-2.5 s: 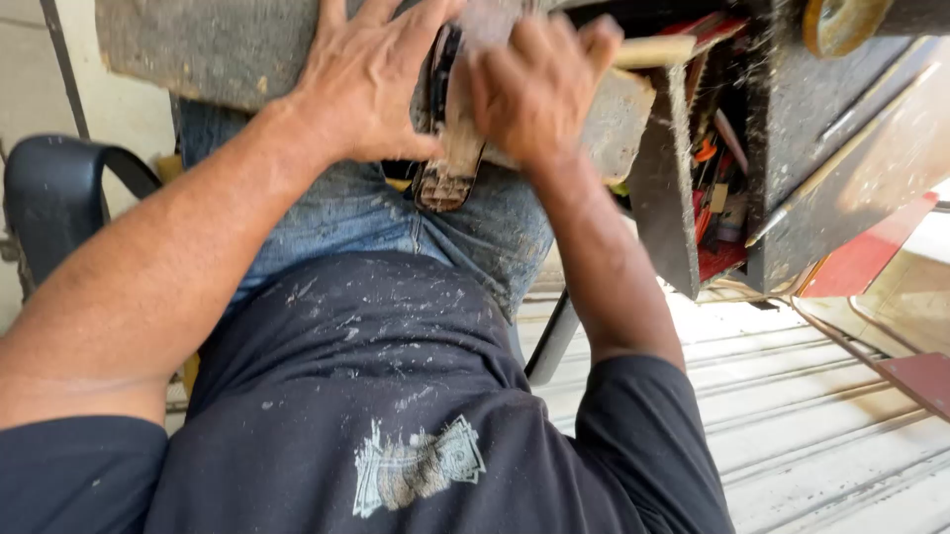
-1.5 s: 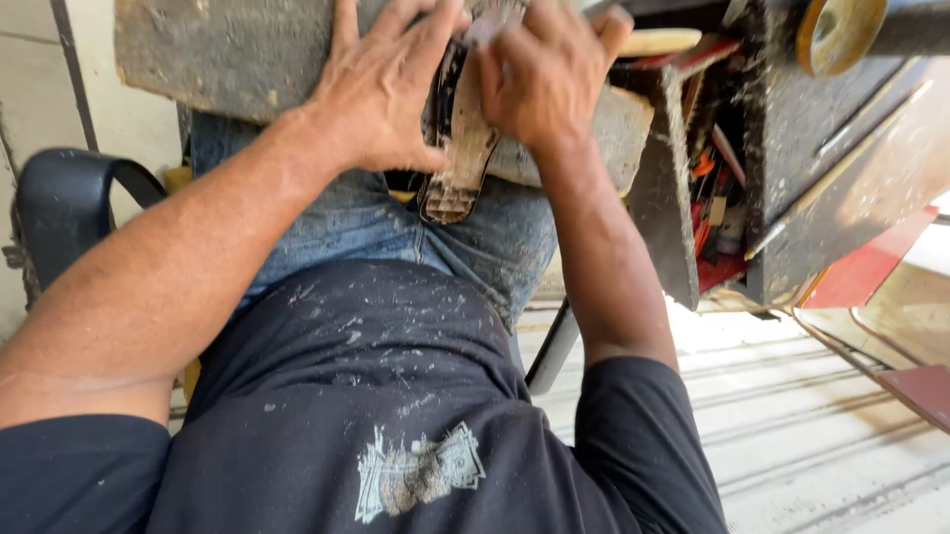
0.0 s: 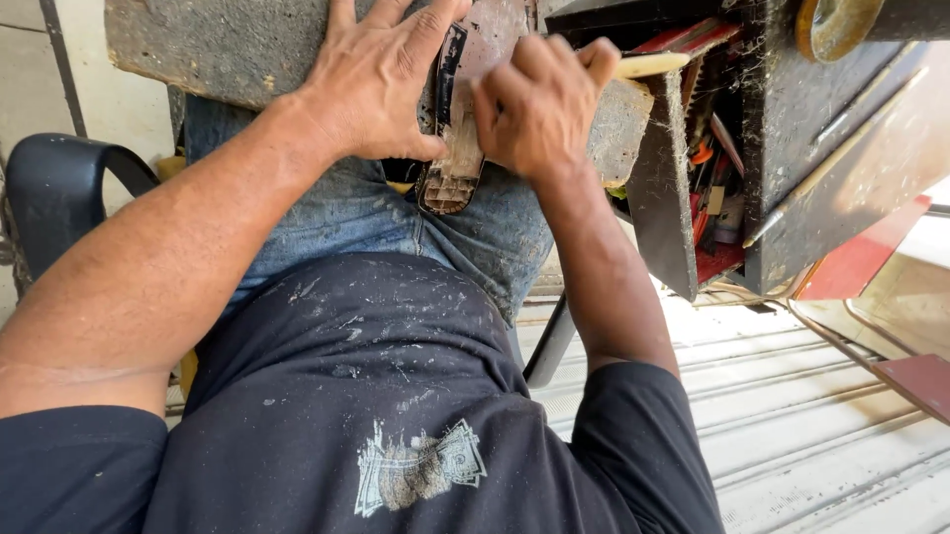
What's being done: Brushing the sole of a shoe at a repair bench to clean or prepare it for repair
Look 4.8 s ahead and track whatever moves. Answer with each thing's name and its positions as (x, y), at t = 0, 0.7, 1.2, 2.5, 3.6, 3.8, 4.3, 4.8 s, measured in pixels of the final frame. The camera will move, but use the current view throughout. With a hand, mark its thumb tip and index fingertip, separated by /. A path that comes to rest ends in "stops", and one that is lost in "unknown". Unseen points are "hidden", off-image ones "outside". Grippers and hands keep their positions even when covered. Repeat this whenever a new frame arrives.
pinkish-brown shoe sole with black edging: (466, 92) (463, 87) (463, 94) (468, 82) (487, 97) (492, 97) (501, 145) (448, 16)
brush with pale wooden handle: (623, 67) (607, 75) (611, 37) (611, 54) (595, 161) (576, 137) (599, 154) (673, 165)
left hand: (445, 153)/outside (439, 153)/outside (443, 150)/outside (445, 160)/outside (519, 7)/(487, 15) (512, 24)/(503, 11) (535, 82)/(542, 58) (349, 50)/outside
right hand: (473, 72)/(503, 95) (478, 82)/(493, 116) (458, 50)/(492, 74) (474, 88)/(504, 110) (529, 144)/(535, 152) (501, 134)/(507, 138) (551, 165)/(555, 170) (632, 147)/(632, 153)

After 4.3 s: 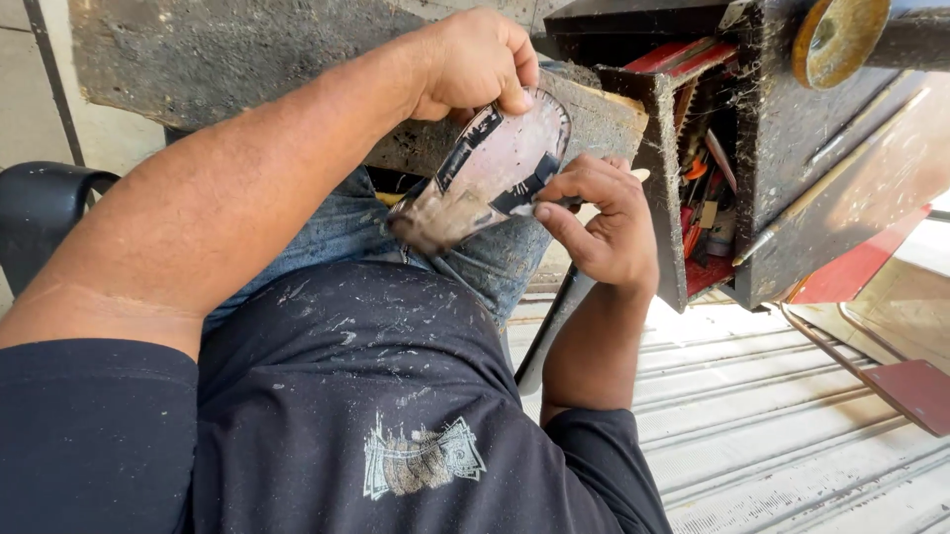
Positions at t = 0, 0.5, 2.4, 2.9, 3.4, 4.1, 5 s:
pinkish-brown shoe sole with black edging: (487, 172) (428, 59) (430, 98) hidden hidden (439, 85) (433, 96)
brush with pale wooden handle: (582, 194) (654, 210) (560, 144) (568, 141) (576, 143) (576, 119) (564, 112)
left hand: (522, 110)/(529, 88) (327, 93)/(308, 10) (405, 205)/(420, 60) unknown
right hand: (534, 204)/(538, 207) (614, 190)/(614, 195) (440, 111)/(453, 137) (424, 120)/(448, 145) (457, 136)/(471, 146) (443, 93)/(455, 109) (433, 131)/(445, 150)

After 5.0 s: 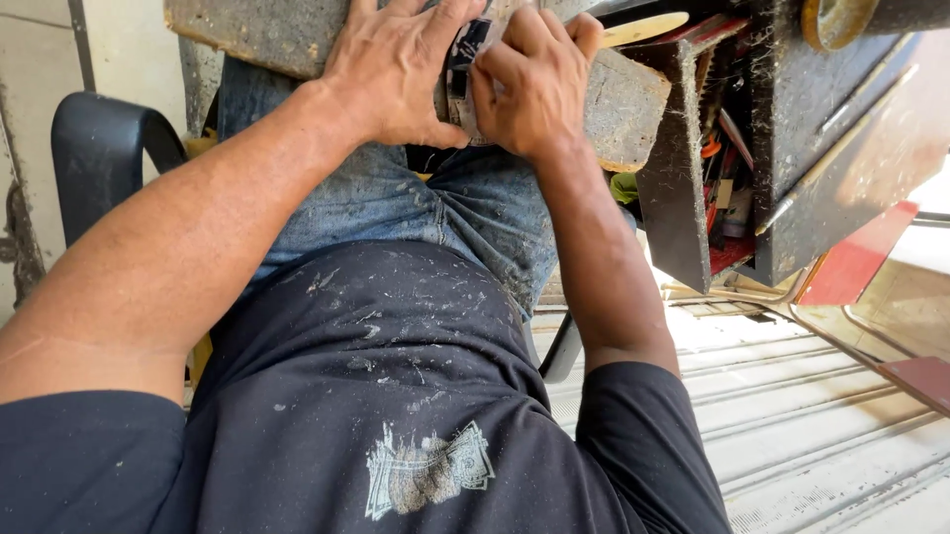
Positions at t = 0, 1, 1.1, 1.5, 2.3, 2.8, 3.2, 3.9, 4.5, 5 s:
pinkish-brown shoe sole with black edging: (482, 30) (488, 27) (477, 29) (491, 22) (496, 25) (496, 23) stops
right hand: (482, 63)/(492, 83) (478, 60)/(490, 81) (482, 49)/(497, 71) (474, 58)/(492, 81) (476, 80)/(491, 99) (479, 73)/(492, 93) (480, 69)/(495, 83) (507, 22)/(515, 39) stops

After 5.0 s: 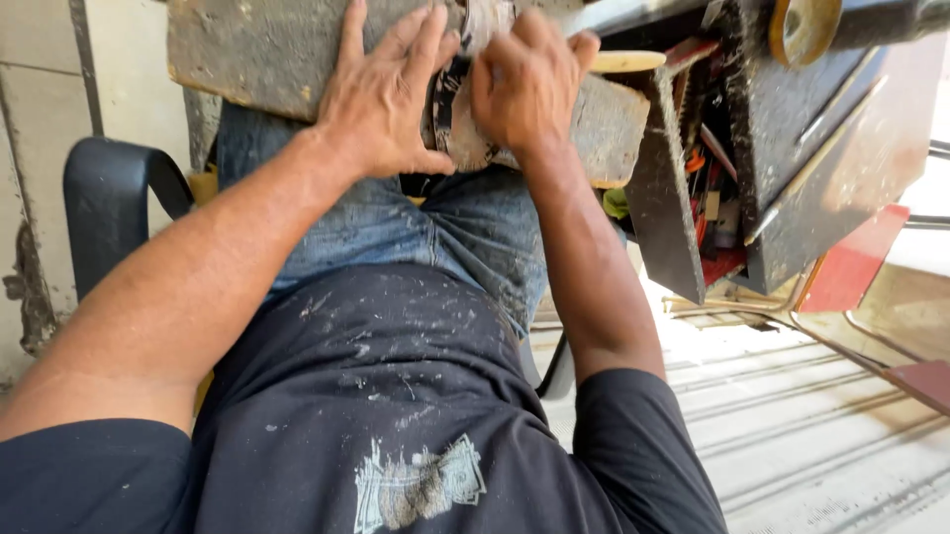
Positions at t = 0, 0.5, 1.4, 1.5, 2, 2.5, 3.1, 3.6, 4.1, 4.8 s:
pinkish-brown shoe sole with black edging: (475, 52) (479, 47) (481, 62) (488, 65) (490, 68) (494, 54) (496, 47) (498, 51) (514, 47) (532, 48)
brush with pale wooden handle: (600, 62) (606, 55) (586, 75) (581, 94) (598, 113) (591, 66) (589, 50) (587, 62) (598, 92) (617, 76)
left hand: (456, 171)/outside (457, 167)/(454, 12) (453, 166)/(463, 32) (451, 165)/(465, 27) (458, 138)/(489, 36) (473, 143)/(475, 25) (468, 148)/(474, 27) (457, 156)/(477, 30) (473, 57)/outside (478, 112)/(496, 2)
right hand: (484, 52)/(502, 70) (483, 72)/(494, 91) (471, 114)/(487, 136) (471, 122)/(484, 143) (493, 102)/(504, 110) (474, 99)/(490, 115) (481, 98)/(500, 119) (476, 109)/(497, 126) (487, 126)/(503, 135) (496, 59)/(506, 74)

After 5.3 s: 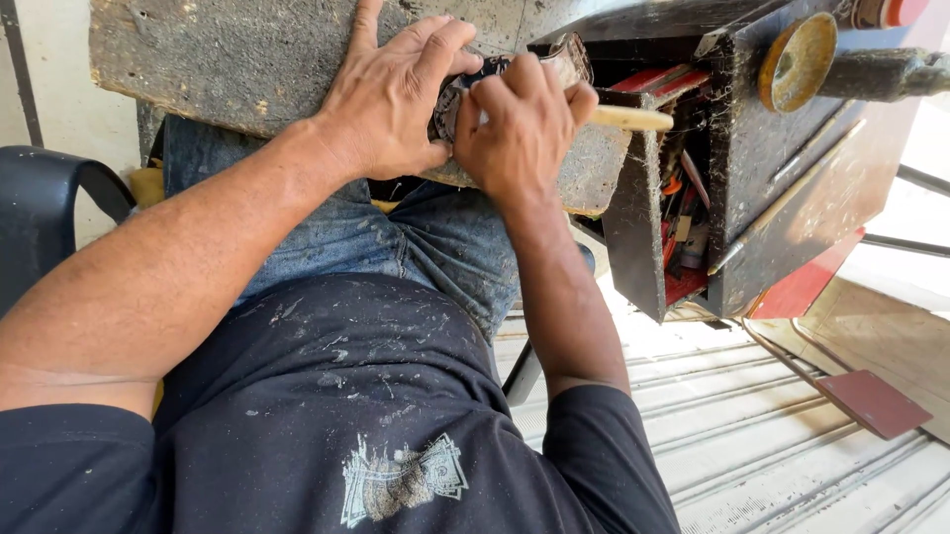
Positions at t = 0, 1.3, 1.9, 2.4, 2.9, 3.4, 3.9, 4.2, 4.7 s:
pinkish-brown shoe sole with black edging: (508, 80) (483, 114) (500, 91) (494, 96) (500, 84) (505, 80) (510, 79) (513, 83) (499, 87)
brush with pale wooden handle: (603, 114) (609, 68) (615, 115) (621, 128) (614, 131) (605, 122) (596, 119) (583, 119) (596, 77)
left hand: (456, 147)/(472, 30) (450, 158)/(475, 39) (447, 157)/(474, 32) (447, 145)/(473, 26) (446, 147)/(472, 24) (446, 147)/(475, 2) (442, 146)/(470, 4) (447, 153)/(471, 11) (440, 130)/(465, 106)
right hand: (477, 93)/(486, 117) (477, 89)/(491, 107) (485, 89)/(494, 109) (504, 72)/(511, 94) (499, 73)/(509, 93) (486, 85)/(496, 111) (465, 94)/(481, 119) (465, 102)/(475, 127) (461, 126)/(494, 143)

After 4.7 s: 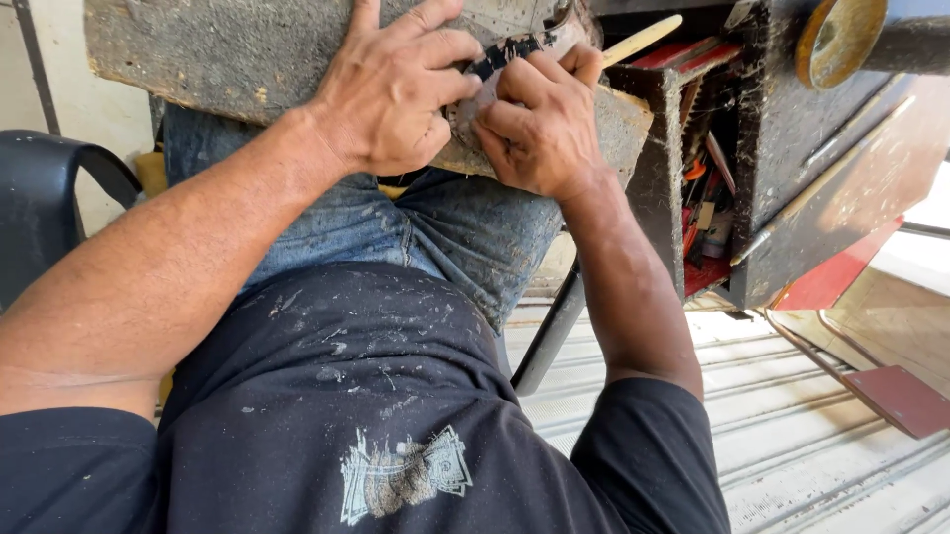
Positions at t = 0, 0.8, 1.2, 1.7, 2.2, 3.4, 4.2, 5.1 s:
pinkish-brown shoe sole with black edging: (508, 68) (563, 80) (473, 148) (446, 150) (444, 157) (458, 166) stops
brush with pale wooden handle: (612, 55) (682, 225) (668, 222) (588, 86) (583, 86) (576, 42) (565, 47) (571, 52)
left hand: (445, 114)/(472, 89) (517, 68)/(535, 32) (474, 58)/(488, 56) (408, 132)/outside (407, 134)/outside (411, 143)/outside (386, 109)/(427, 63) (417, 84)/(416, 75)
right hand: (467, 110)/(502, 128) (607, 222)/(617, 222) (627, 203)/(629, 203) (443, 42)/(458, 59) (436, 42)/(450, 65) (425, 76)/(446, 94) (417, 104)/(449, 127) (430, 125)/(465, 143)

